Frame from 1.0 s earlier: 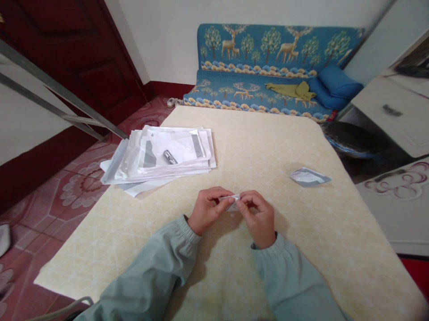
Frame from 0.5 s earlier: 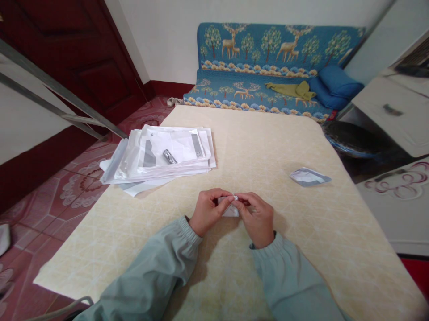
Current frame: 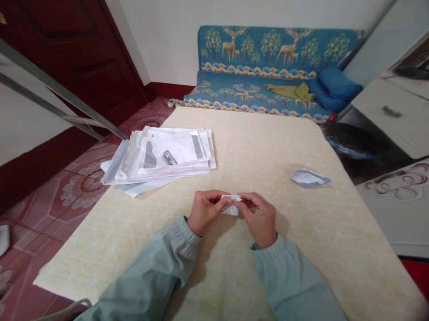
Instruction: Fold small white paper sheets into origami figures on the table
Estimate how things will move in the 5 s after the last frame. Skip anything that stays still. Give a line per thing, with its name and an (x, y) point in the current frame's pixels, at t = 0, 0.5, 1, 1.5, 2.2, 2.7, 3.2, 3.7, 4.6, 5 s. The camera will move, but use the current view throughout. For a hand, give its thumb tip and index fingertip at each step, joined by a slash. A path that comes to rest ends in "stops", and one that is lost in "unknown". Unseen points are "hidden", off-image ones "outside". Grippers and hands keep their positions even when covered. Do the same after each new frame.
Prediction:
white origami paper boat: (231, 204) (233, 204) (236, 195) (227, 201) (219, 202) (235, 191) (232, 189) (234, 195) stops
left hand: (234, 200)/(233, 198) (235, 199)/(235, 200) (240, 202)/(240, 201) (226, 189)/(222, 202) (219, 183)/(212, 201) (238, 200)/(235, 206) (231, 193)/(228, 202) (231, 193)/(228, 196) (234, 201)/(232, 194) (232, 206)/(237, 199)
right hand: (237, 201)/(237, 197) (243, 200)/(244, 204) (245, 196)/(246, 200) (226, 209)/(226, 222) (219, 212)/(220, 224) (234, 200)/(233, 213) (228, 202)/(231, 218) (235, 200)/(232, 201) (245, 200)/(243, 201) (243, 201)/(241, 204)

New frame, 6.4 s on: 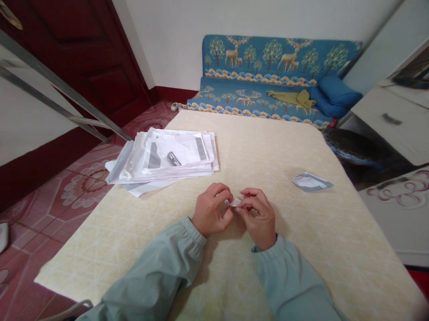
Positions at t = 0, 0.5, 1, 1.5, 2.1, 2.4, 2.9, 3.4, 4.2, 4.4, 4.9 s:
white origami paper boat: (235, 203) (236, 202) (236, 205) (235, 205) (236, 202) (237, 201) (235, 192) (228, 193) (230, 191) stops
left hand: (229, 209)/(233, 204) (232, 204)/(236, 199) (236, 208)/(234, 206) (235, 210)/(231, 208) (230, 202)/(225, 201) (227, 198)/(223, 200) (216, 187)/(211, 187) (210, 181)/(207, 185) (216, 185)/(217, 177) (227, 195)/(228, 179) (228, 196)/(227, 177)
right hand: (239, 206)/(239, 209) (244, 202)/(246, 204) (244, 205)/(242, 204) (245, 212)/(241, 211) (253, 209)/(250, 207) (255, 206)/(255, 204) (260, 200)/(262, 201) (251, 203)/(253, 205) (244, 207)/(239, 203) (241, 207)/(236, 204) (237, 211)/(232, 211)

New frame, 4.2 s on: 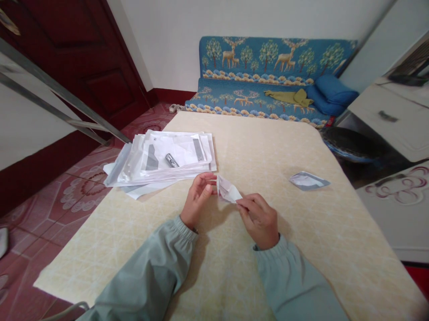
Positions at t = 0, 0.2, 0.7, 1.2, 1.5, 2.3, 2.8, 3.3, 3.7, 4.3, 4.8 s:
white origami paper boat: (227, 191) (230, 190) (229, 194) (224, 196) (233, 195) (231, 195) (231, 193) (245, 197) (243, 195) (239, 194) (234, 195)
left hand: (212, 186)/(214, 177) (224, 195)/(225, 179) (226, 196)/(224, 178) (216, 189)/(218, 184) (224, 195)/(226, 186) (227, 205)/(232, 192) (223, 195)/(225, 179) (234, 210)/(236, 191) (229, 202)/(235, 202) (223, 194)/(223, 196) (221, 190)/(220, 194)
right hand: (241, 207)/(236, 203) (239, 207)/(233, 204) (234, 211)/(229, 211) (237, 210)/(232, 211) (248, 200)/(246, 199) (241, 209)/(235, 210) (247, 197)/(252, 186) (256, 190)/(257, 189) (255, 196)/(259, 185) (254, 193)/(251, 197) (245, 196)/(246, 198)

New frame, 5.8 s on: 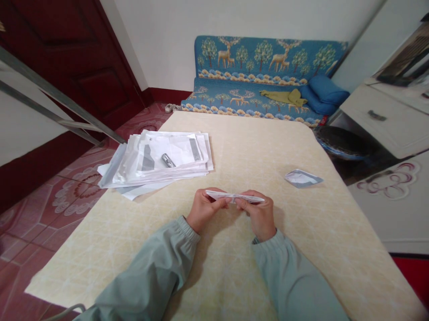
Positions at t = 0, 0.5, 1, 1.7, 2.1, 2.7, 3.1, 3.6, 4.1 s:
white origami paper boat: (233, 197) (234, 198) (232, 202) (228, 202) (228, 200) (224, 196) (227, 205) (222, 200) (220, 199)
left hand: (233, 199)/(229, 202) (233, 199)/(230, 198) (231, 199)/(229, 203) (230, 197)/(227, 202) (226, 194)/(222, 197) (217, 185)/(211, 171) (228, 202)/(224, 174) (219, 187)/(209, 173) (215, 187)/(216, 184)
right hand: (236, 198)/(238, 198) (237, 200)/(239, 201) (238, 201)/(239, 200) (231, 202)/(232, 205) (234, 202)/(237, 204) (232, 203)/(233, 198) (235, 203)/(232, 202) (233, 207)/(230, 202) (231, 207)/(228, 207)

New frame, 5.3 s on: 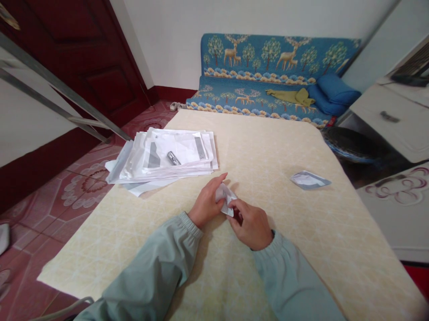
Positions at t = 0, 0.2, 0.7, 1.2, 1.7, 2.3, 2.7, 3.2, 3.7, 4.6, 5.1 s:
white origami paper boat: (226, 198) (230, 192) (239, 197) (236, 195) (262, 178) (299, 159) (305, 160) stops
grey and white origami paper boat: (310, 180) (310, 180) (310, 180) (310, 180) (310, 180) (310, 180) (311, 180) (307, 172) (317, 171) stops
left hand: (222, 200)/(229, 175) (226, 192)/(222, 173) (233, 204)/(234, 200) (234, 208)/(236, 200) (224, 188)/(228, 186) (223, 184)/(228, 187) (224, 186)/(228, 188) (224, 186)/(228, 188) (224, 186)/(227, 187) (193, 165)/(188, 150) (188, 162)/(188, 158)
right hand: (232, 216)/(229, 208) (243, 208)/(236, 198) (253, 202)/(245, 201) (250, 203)/(241, 201) (277, 188)/(270, 185) (317, 163)/(308, 162) (329, 182)/(322, 172) (319, 172)/(319, 171) (307, 170)/(306, 165) (237, 191)/(234, 188) (237, 191)/(233, 188)

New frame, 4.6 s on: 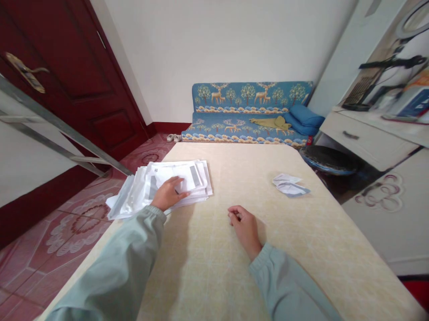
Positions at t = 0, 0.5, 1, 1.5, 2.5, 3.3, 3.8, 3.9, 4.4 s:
white paper sheet with grey print: (176, 179) (177, 181) (178, 184) (216, 227) (236, 252) (250, 249) (234, 229) (232, 227) (230, 231)
left hand: (189, 193)/(184, 179) (184, 191)/(184, 186) (188, 188)/(183, 191) (240, 243)/(241, 245) (207, 239)/(229, 235) (229, 259)/(245, 254) (224, 249)/(230, 233) (224, 251)/(231, 235) (218, 235)/(218, 232)
right hand: (231, 214)/(228, 212) (231, 214)/(227, 212) (230, 212)/(228, 212) (248, 207)/(239, 204) (245, 212)/(241, 206) (247, 209)/(244, 205) (250, 229)/(241, 210) (247, 238)/(238, 221) (246, 232)/(245, 232)

